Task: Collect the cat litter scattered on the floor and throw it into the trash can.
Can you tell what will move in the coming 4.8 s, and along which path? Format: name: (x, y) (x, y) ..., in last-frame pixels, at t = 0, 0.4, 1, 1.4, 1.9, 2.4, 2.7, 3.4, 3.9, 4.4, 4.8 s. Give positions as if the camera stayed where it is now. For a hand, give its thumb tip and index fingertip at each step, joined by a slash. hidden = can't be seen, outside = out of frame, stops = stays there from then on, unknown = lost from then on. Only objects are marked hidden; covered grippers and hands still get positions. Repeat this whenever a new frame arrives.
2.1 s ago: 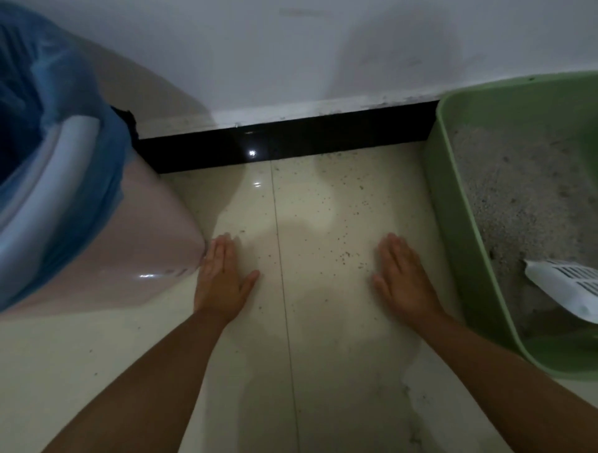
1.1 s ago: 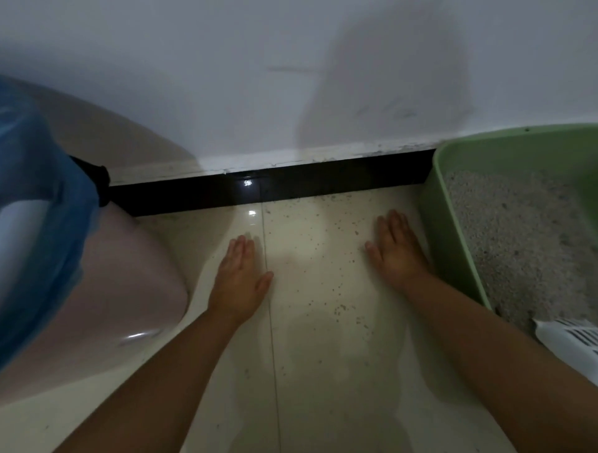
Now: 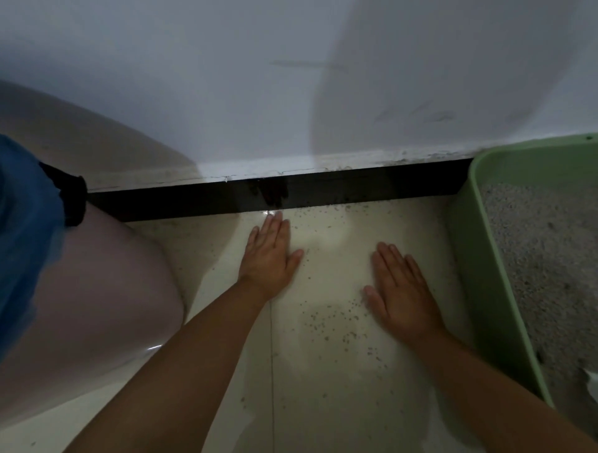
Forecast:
loose grey cat litter granules: (335, 327) (335, 327) (335, 327) (335, 327) (335, 327) (335, 327) (335, 327) (338, 313) stops
left hand: (300, 245)/(286, 212) (332, 269)/(326, 227) (334, 267)/(326, 251) (353, 241)/(356, 205) (303, 273)/(288, 257) (298, 268)/(285, 259) (294, 265)/(284, 255) stops
right hand: (367, 272)/(379, 264) (374, 270)/(383, 255) (375, 277)/(383, 254) (377, 263)/(383, 246) (362, 272)/(371, 250) (332, 254)/(336, 235) (319, 244)/(316, 209) (332, 276)/(324, 252) (338, 252)/(348, 233) (345, 231)/(360, 250) (336, 248)/(337, 214)

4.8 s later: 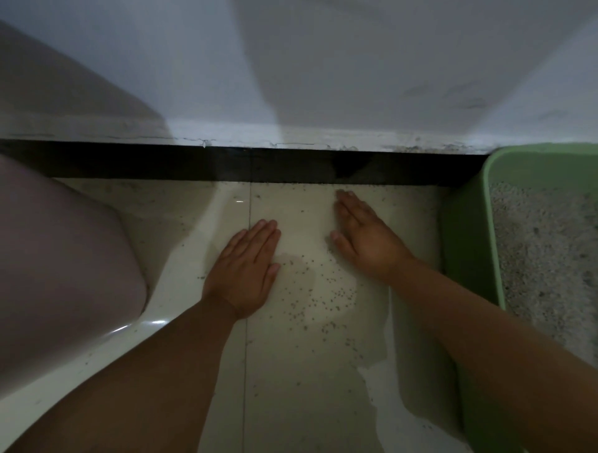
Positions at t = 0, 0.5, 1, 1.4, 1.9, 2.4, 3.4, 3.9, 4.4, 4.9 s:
loose grey cat litter granules: (322, 299) (322, 299) (322, 299) (322, 299) (308, 302) (300, 305) (323, 320) (312, 313) (322, 321) (322, 321)
left hand: (279, 249)/(264, 230) (279, 249)/(265, 232) (277, 247)/(265, 231) (275, 247)/(264, 232) (275, 252)/(265, 234) (280, 270)/(279, 218) (287, 309)/(258, 283) (274, 310)/(261, 277) (281, 299)/(265, 271) (282, 300)/(264, 274)
right hand: (327, 235)/(329, 195) (323, 223)/(330, 185) (334, 223)/(347, 222) (313, 230)/(312, 194) (311, 277)/(314, 266) (309, 323)/(311, 293) (368, 259)/(384, 228) (330, 332)/(332, 270) (397, 202)/(426, 191) (370, 220)/(388, 193)

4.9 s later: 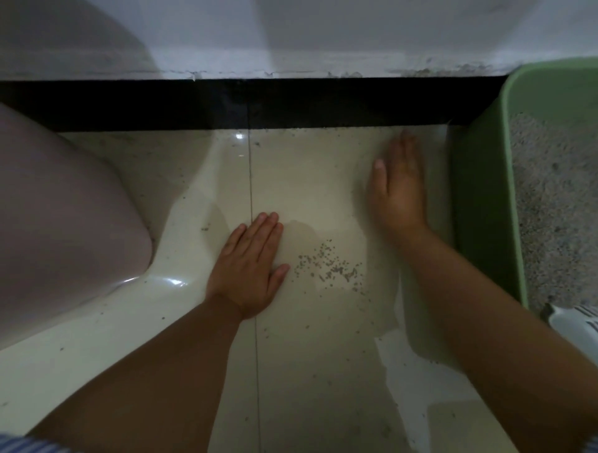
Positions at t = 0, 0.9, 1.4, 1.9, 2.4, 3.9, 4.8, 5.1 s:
loose grey cat litter granules: (329, 266) (329, 266) (329, 266) (329, 266) (329, 266) (329, 266) (347, 266) (339, 276)
left hand: (288, 247)/(269, 226) (282, 244)/(271, 220) (286, 245)/(272, 220) (286, 246)/(269, 225) (291, 251)/(269, 235) (243, 309)/(210, 249) (370, 312)/(358, 252) (312, 264)/(295, 210)
right hand: (376, 160)/(395, 133) (333, 201)/(335, 171) (315, 206)/(320, 155) (308, 208)/(306, 165) (341, 250)/(351, 192) (341, 321)/(358, 269) (393, 383)/(404, 324) (384, 304)/(405, 260)

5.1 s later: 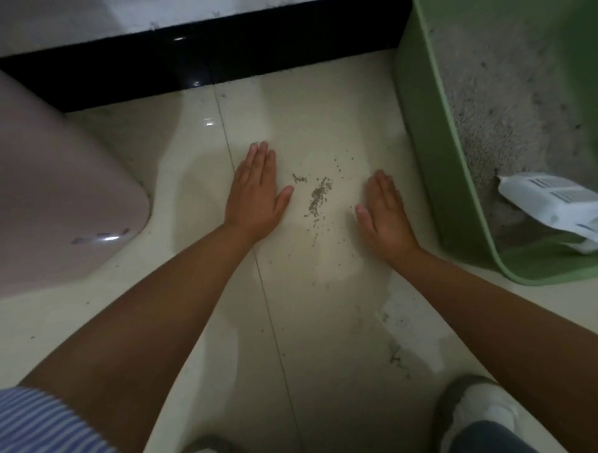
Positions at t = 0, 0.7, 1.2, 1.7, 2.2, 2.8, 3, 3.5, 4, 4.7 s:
loose grey cat litter granules: (318, 194) (304, 194) (315, 215) (328, 223) hidden hidden hidden (312, 229) (297, 233) (307, 229)
left hand: (291, 185)/(268, 146) (284, 205)/(262, 167) (314, 181)/(295, 145) (328, 240)/(316, 218) (248, 246)/(222, 216) (332, 220)/(308, 188) (342, 201)/(317, 170) (281, 245)/(252, 213) (273, 246)/(249, 231) (266, 247)/(249, 240)
right hand: (359, 205)/(372, 172) (309, 237)/(312, 220) (387, 237)/(391, 199) (363, 229)/(367, 194) (293, 234)/(294, 198) (390, 238)/(391, 207) (345, 276)/(360, 218) (305, 250)/(310, 179) (303, 246)/(309, 246) (314, 226)/(307, 214)

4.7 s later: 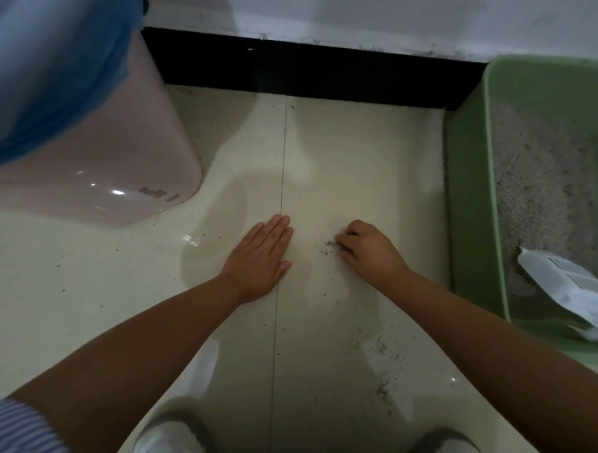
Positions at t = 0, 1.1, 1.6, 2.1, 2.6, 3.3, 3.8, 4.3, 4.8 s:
loose grey cat litter granules: (335, 243) hidden (348, 247) (336, 250) (342, 242) (339, 245) (302, 266) (278, 280) (272, 281)
left hand: (293, 249)/(275, 239) (315, 273)/(325, 254) (339, 214)/(341, 220) (282, 229)/(286, 233) (284, 243)/(306, 259) (270, 243)/(300, 261) (287, 251)/(310, 265) (276, 267)/(288, 273) (277, 261)/(297, 276)
right hand: (340, 243)/(336, 231) (391, 271)/(387, 261) (399, 246)/(395, 232) (329, 261)/(337, 243) (349, 265)/(350, 258) (345, 241)/(341, 236) (321, 250)/(317, 252) (333, 272)/(337, 271) (361, 260)/(357, 235)

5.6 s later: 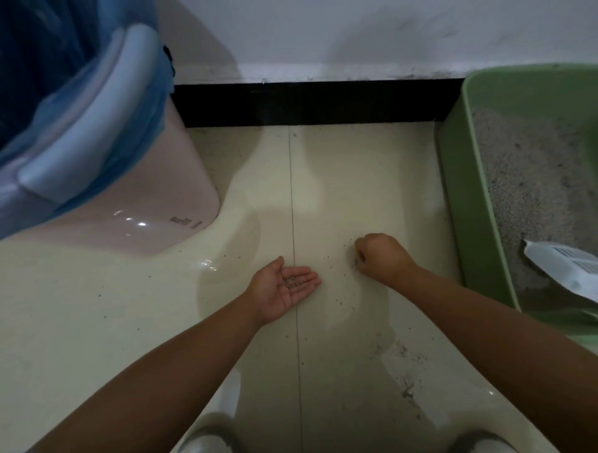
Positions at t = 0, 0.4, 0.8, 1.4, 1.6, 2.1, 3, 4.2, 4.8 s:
loose grey cat litter granules: (292, 282) (306, 275) (300, 273) (290, 273) (286, 275) (288, 281) (289, 287) (213, 305) (213, 308)
left hand: (285, 261)/(312, 277) (301, 259)/(324, 271) (301, 259)/(312, 269) (288, 259)/(303, 267) (288, 259)/(301, 268) (291, 263)/(303, 273) (290, 269)/(308, 276) (220, 288)/(228, 292) (223, 285)/(230, 295)
right hand: (359, 253)/(354, 256) (322, 256)/(321, 246) (355, 266)/(355, 256) (355, 293)/(354, 277) (355, 263)/(352, 260) (365, 262)/(365, 258) (301, 269)/(302, 272) (315, 276)/(320, 280) (294, 276)/(304, 282)

